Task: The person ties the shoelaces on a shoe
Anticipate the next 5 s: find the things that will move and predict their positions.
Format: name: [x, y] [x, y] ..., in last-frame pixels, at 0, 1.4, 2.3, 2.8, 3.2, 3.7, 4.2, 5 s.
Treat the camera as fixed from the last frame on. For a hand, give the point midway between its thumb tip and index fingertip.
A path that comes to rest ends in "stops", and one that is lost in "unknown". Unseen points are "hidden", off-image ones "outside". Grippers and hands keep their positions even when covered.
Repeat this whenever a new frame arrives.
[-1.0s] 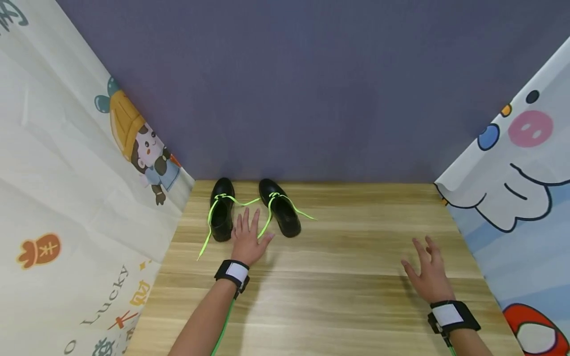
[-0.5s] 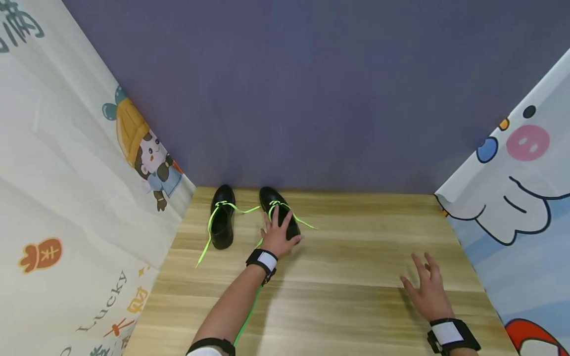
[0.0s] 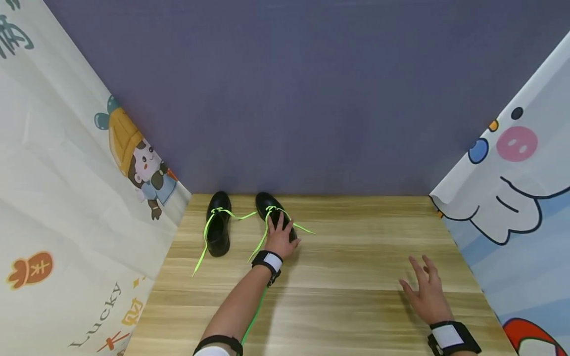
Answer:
black leather shoe: [275, 217] [312, 255] [327, 284] [330, 296] stops
neon green shoelace: [272, 209] [309, 246] [326, 272] [328, 281] stops
left hand: [299, 231] [331, 288] [347, 325] [348, 320] [326, 279] [325, 283] [324, 286] [316, 288]
right hand: [412, 273] [398, 275] [383, 276] [365, 278] [352, 279] [343, 288] [347, 297] [350, 298]

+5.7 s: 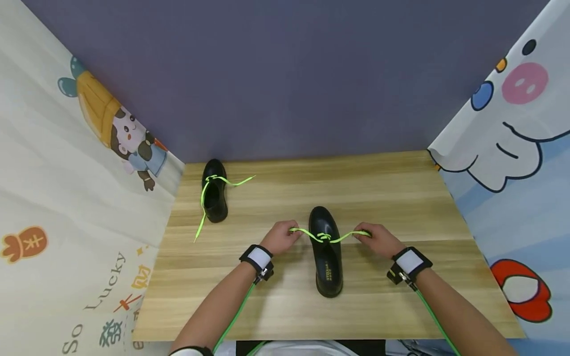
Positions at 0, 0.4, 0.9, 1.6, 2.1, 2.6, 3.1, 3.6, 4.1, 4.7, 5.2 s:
left hand: [303, 236] [299, 234] [302, 232] [299, 234] [299, 233] [305, 228] [311, 218] [315, 214] [318, 219] [318, 215] [323, 223]
right hand: [359, 238] [364, 241] [361, 240] [359, 233] [357, 227] [355, 227] [348, 216] [336, 217] [329, 221] [325, 231] [328, 219]

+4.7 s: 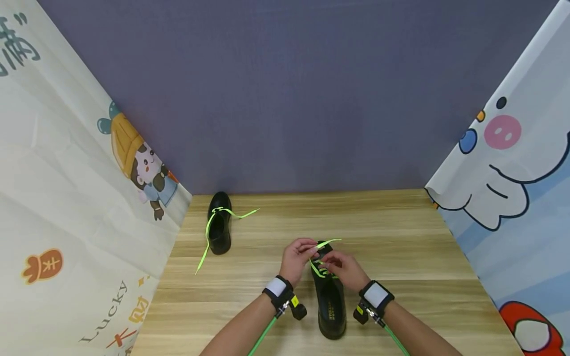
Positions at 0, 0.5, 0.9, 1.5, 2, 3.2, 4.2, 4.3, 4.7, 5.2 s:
left hand: [320, 248] [325, 257] [327, 255] [324, 254] [325, 256] [324, 257] [296, 269] [295, 271] [293, 275] [293, 278]
right hand: [327, 265] [330, 252] [328, 256] [326, 259] [327, 267] [329, 265] [375, 268] [381, 270] [391, 279] [390, 280]

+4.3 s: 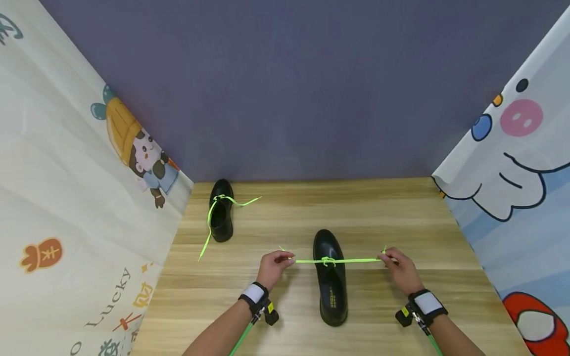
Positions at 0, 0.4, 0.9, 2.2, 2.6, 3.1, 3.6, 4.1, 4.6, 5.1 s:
left hand: [297, 260] [295, 264] [295, 266] [325, 271] [320, 271] [319, 258] [326, 246] [330, 248] [332, 250] [331, 253]
right hand: [385, 260] [394, 269] [393, 270] [342, 273] [348, 275] [349, 265] [342, 249] stops

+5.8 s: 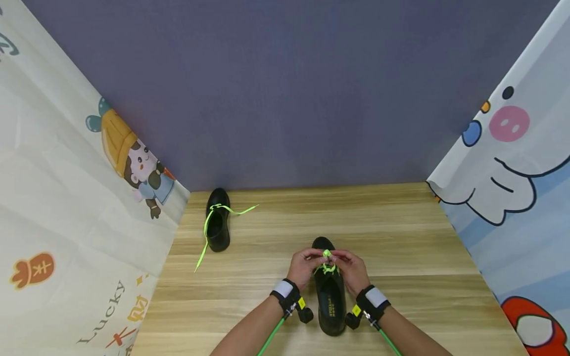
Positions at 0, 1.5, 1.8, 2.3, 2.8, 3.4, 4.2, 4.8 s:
right hand: [335, 257] [330, 258] [332, 260] [333, 265] [330, 268] [332, 264] stops

